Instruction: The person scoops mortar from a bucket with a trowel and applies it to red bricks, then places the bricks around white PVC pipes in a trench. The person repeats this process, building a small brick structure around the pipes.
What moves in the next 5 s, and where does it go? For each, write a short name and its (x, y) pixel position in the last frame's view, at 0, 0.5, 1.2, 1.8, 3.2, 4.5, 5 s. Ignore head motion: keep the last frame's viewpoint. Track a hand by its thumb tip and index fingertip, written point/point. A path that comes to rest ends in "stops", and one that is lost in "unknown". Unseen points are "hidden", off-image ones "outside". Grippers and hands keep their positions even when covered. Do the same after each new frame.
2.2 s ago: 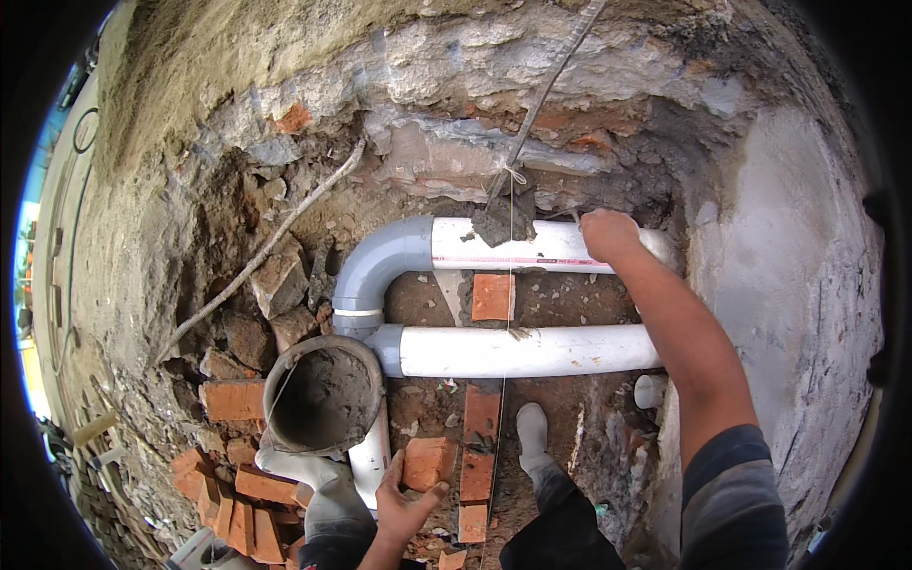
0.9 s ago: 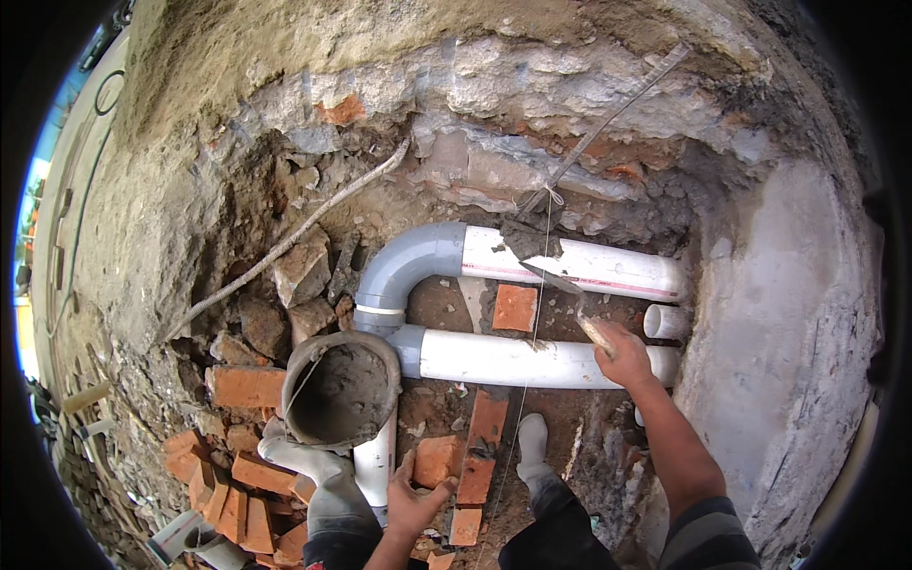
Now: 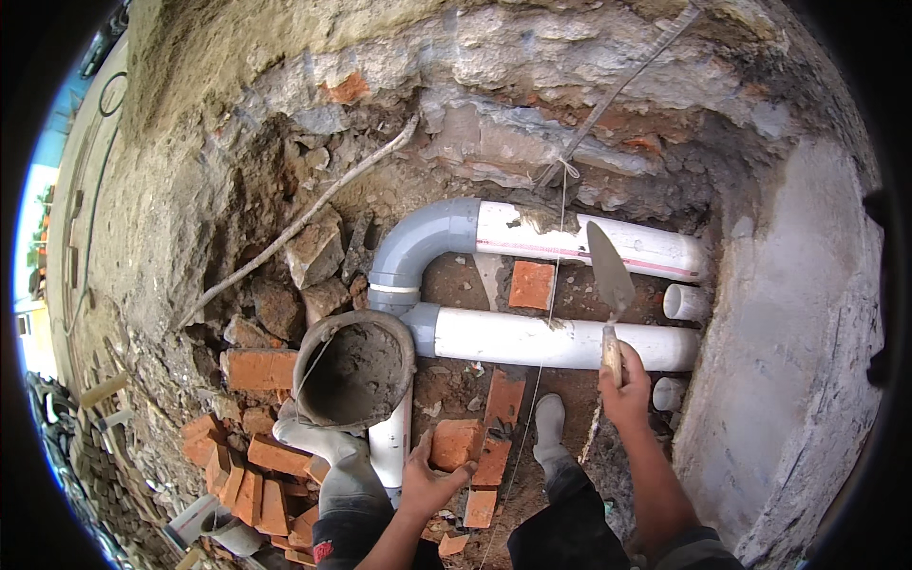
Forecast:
steel trowel with wooden handle: (611, 296) (387, 351) (399, 367) (406, 406) (539, 239) (382, 400) (384, 344)
red half brick: (455, 445) (495, 504) (488, 509) (492, 509) (487, 502) (486, 516) (438, 483)
left hand: (474, 466)/(431, 433) (499, 532)/(477, 493) (496, 551)/(480, 505) (490, 543)/(477, 500) (489, 534)/(470, 484) (486, 549)/(473, 511) (453, 521)/(420, 466)
right hand: (603, 371)/(614, 345) (408, 388)/(397, 356) (414, 375)/(422, 375) (442, 428)/(443, 415) (526, 265)/(529, 264) (413, 419)/(396, 393) (421, 360)/(421, 341)

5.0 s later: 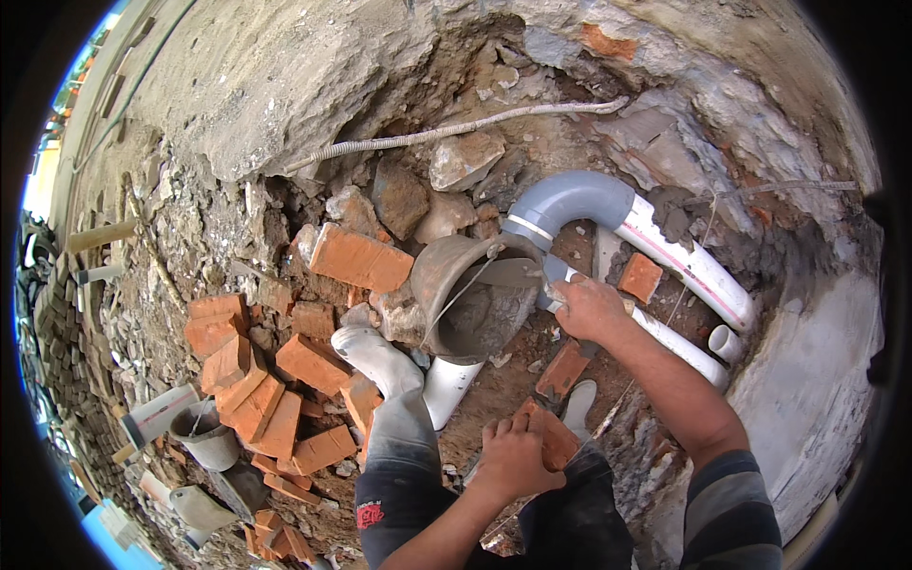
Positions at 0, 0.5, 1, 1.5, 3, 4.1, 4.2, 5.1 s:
steel trowel with wooden handle: (524, 279) (516, 303) (484, 339) (622, 314) (657, 320) (674, 309) (680, 343) (500, 284)
red half brick: (547, 433) (454, 361) (483, 364) (520, 370) (538, 370) (544, 373) (542, 371) (410, 313)
left hand: (553, 474)/(530, 412) (472, 383)/(422, 354) (503, 398)/(443, 347) (533, 407)/(484, 350) (547, 400)/(509, 357) (555, 401)/(514, 360) (553, 399)/(507, 351) (402, 335)/(401, 319)
right hand: (564, 307)/(562, 289) (525, 305)/(528, 299) (502, 357)/(496, 350) (600, 351)/(610, 337) (669, 356)/(669, 337) (673, 349)/(678, 330) (676, 368)/(681, 349) (520, 336)/(515, 321)

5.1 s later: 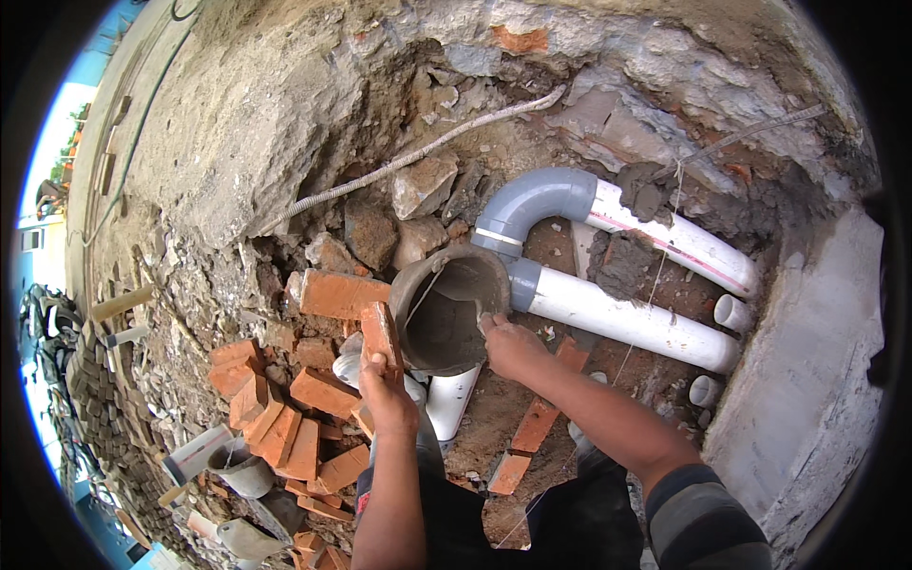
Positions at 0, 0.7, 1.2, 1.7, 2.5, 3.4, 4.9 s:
steel trowel with wooden handle: (473, 296) (467, 340) (518, 269) (461, 342) (654, 352) (632, 316) (603, 463)
red half brick: (380, 338) (382, 331) (402, 340) (394, 341) (391, 336) (464, 342) (617, 264)
left hand: (374, 358)/(376, 344) (378, 353)/(378, 329) (403, 363)/(388, 342) (398, 363)/(379, 344) (396, 359)/(370, 332) (472, 368)/(433, 331) (630, 291)/(618, 242)
right hand: (499, 343)/(494, 329) (491, 364)/(486, 355) (492, 300)/(491, 295) (484, 351)/(479, 349) (647, 409)/(651, 381) (637, 337)/(644, 327) (601, 485)/(598, 481)

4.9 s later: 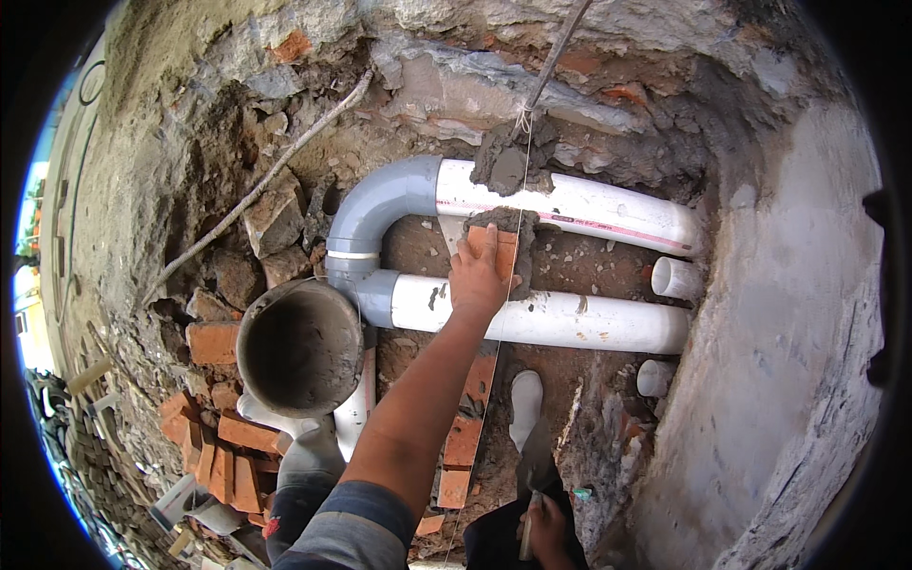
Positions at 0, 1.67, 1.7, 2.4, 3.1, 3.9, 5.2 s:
steel trowel with wooden handle: (534, 477) (544, 298) (545, 295) (539, 232) (539, 265) (529, 254) (554, 264)
left hand: (517, 281)/(489, 226) (490, 277)/(498, 248) (490, 279)/(498, 249) (493, 274)/(499, 245) (489, 275)/(495, 245) (486, 277)/(492, 244) (399, 434)/(379, 397)
right hand: (531, 503)/(533, 496) (549, 343)/(545, 314) (553, 345)/(547, 315) (571, 269)/(563, 256) (516, 298)/(526, 287) (506, 279)/(521, 270) (604, 266)/(597, 264)

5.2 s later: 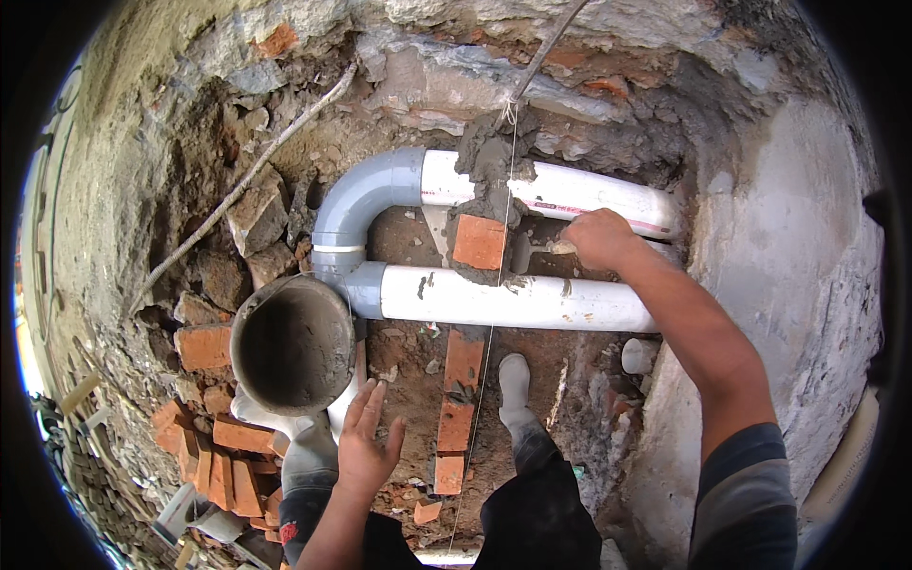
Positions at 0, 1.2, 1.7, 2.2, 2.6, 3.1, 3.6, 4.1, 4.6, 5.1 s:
steel trowel with wooden handle: (539, 249) (459, 308) (548, 378) (612, 427) (579, 459) (536, 440) (574, 425) (401, 512) (195, 526) (211, 516)
left hand: (399, 424)/(377, 388) (337, 406)/(314, 379) (276, 411)/(265, 386) outside/(324, 563) outside outside outside outside outside/(296, 563) outside/(279, 563)
right hand: (587, 250)/(580, 248) (451, 335)/(475, 324) (574, 499)/(573, 484) (603, 452)/(607, 439) (558, 475)/(560, 474) (536, 490)/(543, 478) (563, 460)/(570, 454) (443, 549)/(453, 520) (229, 539)/(221, 527) (228, 517)/(219, 511)

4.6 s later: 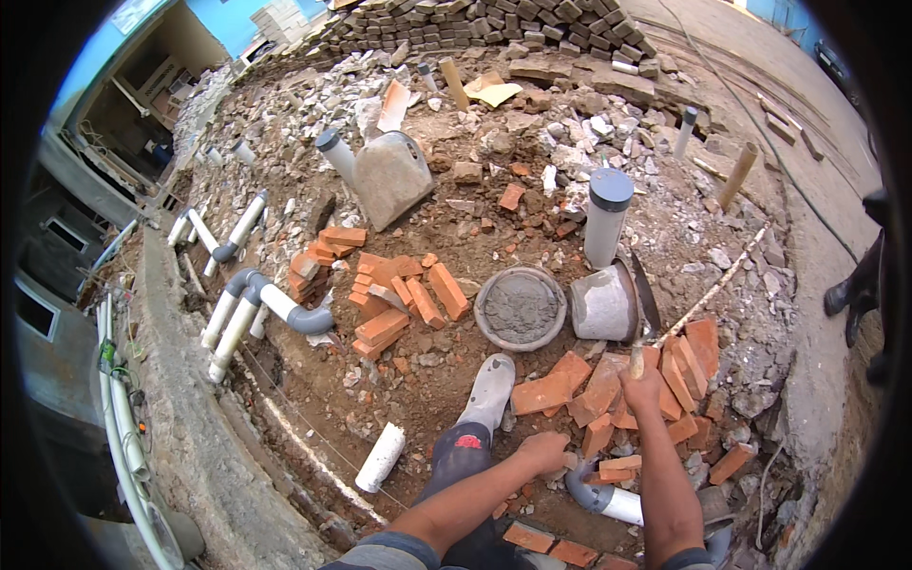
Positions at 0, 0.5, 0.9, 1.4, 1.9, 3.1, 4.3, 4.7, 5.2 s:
steel trowel with wooden handle: (643, 316) (607, 302) (678, 372) (720, 410) (713, 519) (684, 561) outside outside outside
dark mortar bucket: (717, 506) (717, 506) (717, 506) (717, 506) (704, 513) (650, 527) outside outside outside
pale gray cement-stained bucket: (604, 302) (587, 310) (640, 370) (755, 367) (738, 401) stops
left hand: (567, 458)/(564, 444) (589, 469)/(594, 450) (581, 474)/(581, 453) (575, 484)/(577, 464) (561, 490)/(563, 469) (609, 542)/(612, 527) outside outside outside
right hand: (622, 372)/(631, 364) (610, 345)/(617, 334) (671, 407)/(680, 398) (701, 442)/(716, 436) (695, 515)/(698, 522) outside outside outside outside

